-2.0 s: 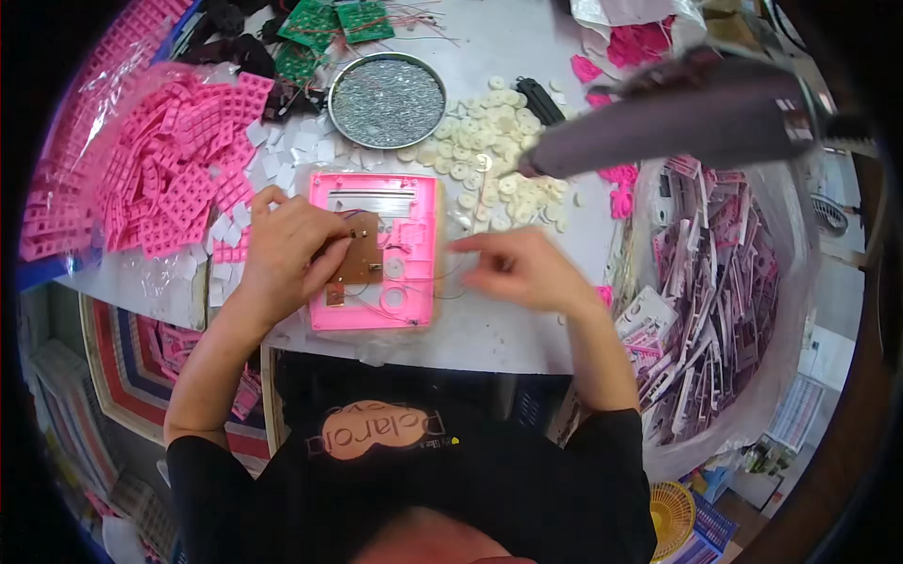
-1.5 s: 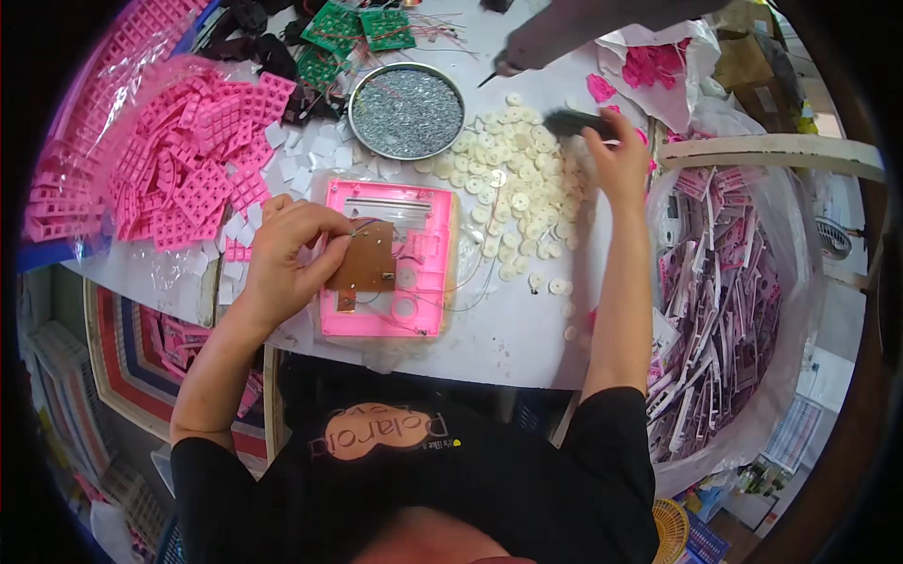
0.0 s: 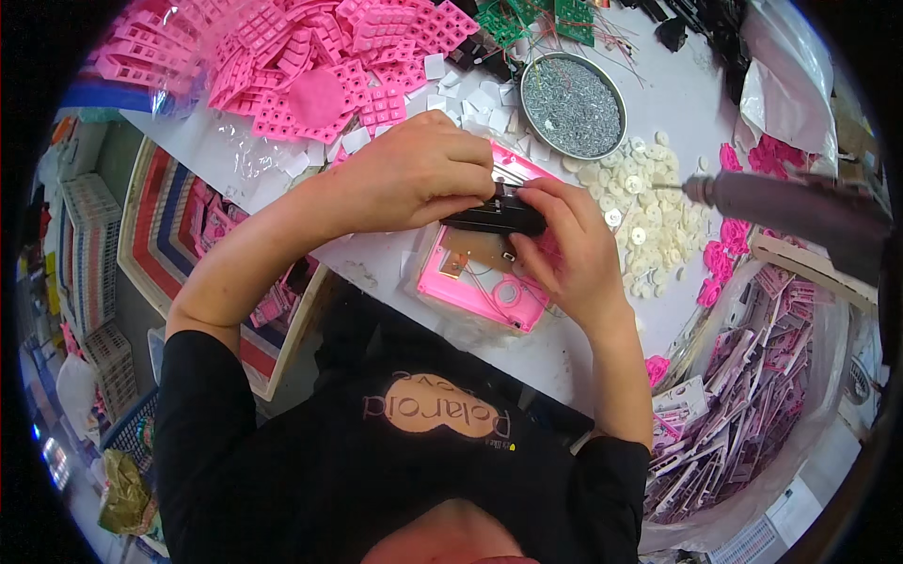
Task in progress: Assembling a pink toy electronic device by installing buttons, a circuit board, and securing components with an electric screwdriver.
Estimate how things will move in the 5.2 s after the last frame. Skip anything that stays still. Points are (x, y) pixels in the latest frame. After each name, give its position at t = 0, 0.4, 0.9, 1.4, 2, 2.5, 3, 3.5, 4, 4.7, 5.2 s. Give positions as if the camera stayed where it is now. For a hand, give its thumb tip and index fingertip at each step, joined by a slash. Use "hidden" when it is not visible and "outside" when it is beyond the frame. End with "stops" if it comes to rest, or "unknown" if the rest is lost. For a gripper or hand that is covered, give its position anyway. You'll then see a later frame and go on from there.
black plastic display module: (497, 213) (495, 222) (495, 220) (486, 228) (498, 225) (498, 225) (504, 226) (507, 238) (518, 243) (520, 245) (527, 246)
gray electric screwdriver: (797, 211) (797, 211) (797, 211) (797, 211) (776, 179) (738, 345) (715, 327) (665, 297) (661, 317) (697, 314) (731, 309)
left hand: (470, 207)/(479, 195) (457, 210)/(476, 205) (481, 204)/(475, 192) (489, 201)/(482, 191) (565, 103)/(559, 95) (516, 243)/(521, 236) (480, 248)/(488, 203) (474, 260)/(482, 215) (478, 264)/(486, 221) (483, 256)/(489, 217) (501, 245)/(497, 215)
right hand: (522, 240)/(527, 194) (520, 248)/(504, 207) (525, 248)/(503, 209) (525, 258)/(515, 209) (750, 157)/(740, 90) (707, 352)/(744, 269) (633, 328)/(675, 244) (550, 284)/(585, 215) (539, 292)/(577, 231) (572, 301)/(609, 228) (672, 342)/(690, 237)

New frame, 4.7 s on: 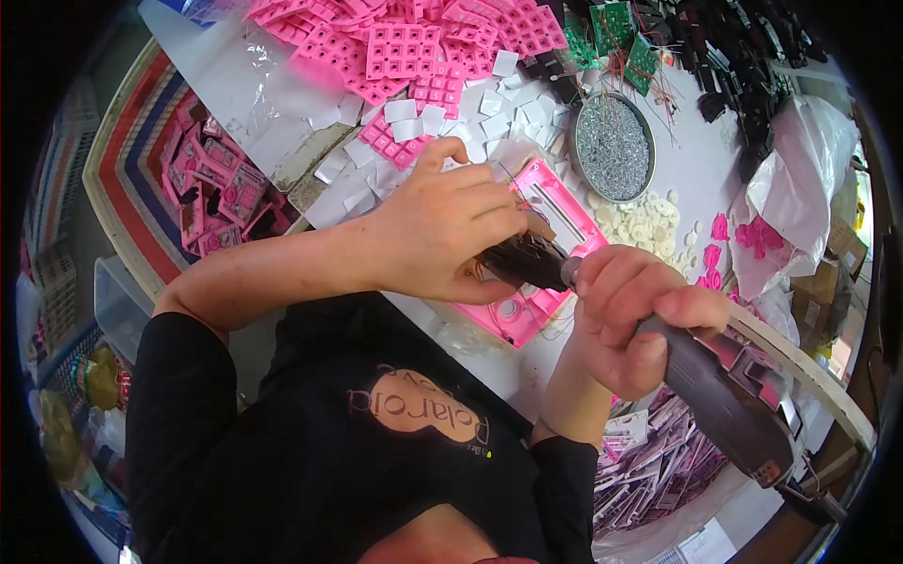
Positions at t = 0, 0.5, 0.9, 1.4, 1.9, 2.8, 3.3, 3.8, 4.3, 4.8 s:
black plastic display module: (523, 261) (535, 266) (524, 257) (523, 258) (520, 259) (561, 218) (555, 209) (555, 209) (555, 209) (569, 225)
gray electric screwdriver: (691, 374) (714, 373) (684, 373) (668, 376) (667, 358) (800, 302) (800, 302) (751, 299) (717, 408) (725, 310)
left hand: (499, 268)/(524, 236) (527, 266)/(539, 239) (487, 274)/(513, 235) (489, 274)/(516, 237) (485, 272)/(512, 241) (498, 255)/(543, 201) (524, 231)/(554, 192) (611, 148)/(603, 141) (555, 280)/(573, 276) (548, 230)/(572, 218)
right hand: (639, 361)/(673, 304) (710, 410)/(736, 337) (644, 355)/(679, 303) (603, 341)/(641, 296) (594, 356)/(640, 264) (581, 241)/(608, 222) (662, 361)/(722, 356) (753, 272)/(761, 245) (722, 442)/(735, 386) (719, 279)/(721, 266)

